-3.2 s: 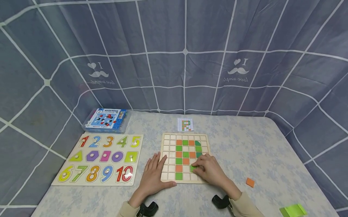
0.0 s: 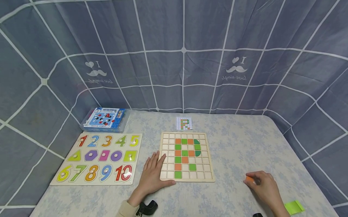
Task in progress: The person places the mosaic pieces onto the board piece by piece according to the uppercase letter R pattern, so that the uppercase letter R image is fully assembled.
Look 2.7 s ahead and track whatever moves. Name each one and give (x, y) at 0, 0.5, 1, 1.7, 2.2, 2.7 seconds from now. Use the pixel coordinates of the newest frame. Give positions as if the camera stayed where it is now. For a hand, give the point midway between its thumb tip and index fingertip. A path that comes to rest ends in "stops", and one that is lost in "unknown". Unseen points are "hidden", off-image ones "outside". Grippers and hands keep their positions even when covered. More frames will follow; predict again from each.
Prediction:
orange square mosaic tile: (250, 179) (251, 178) (227, 171) (201, 172) (201, 175) (201, 175)
right hand: (245, 179) (246, 178) (223, 171) (196, 172) (196, 174) (197, 176)

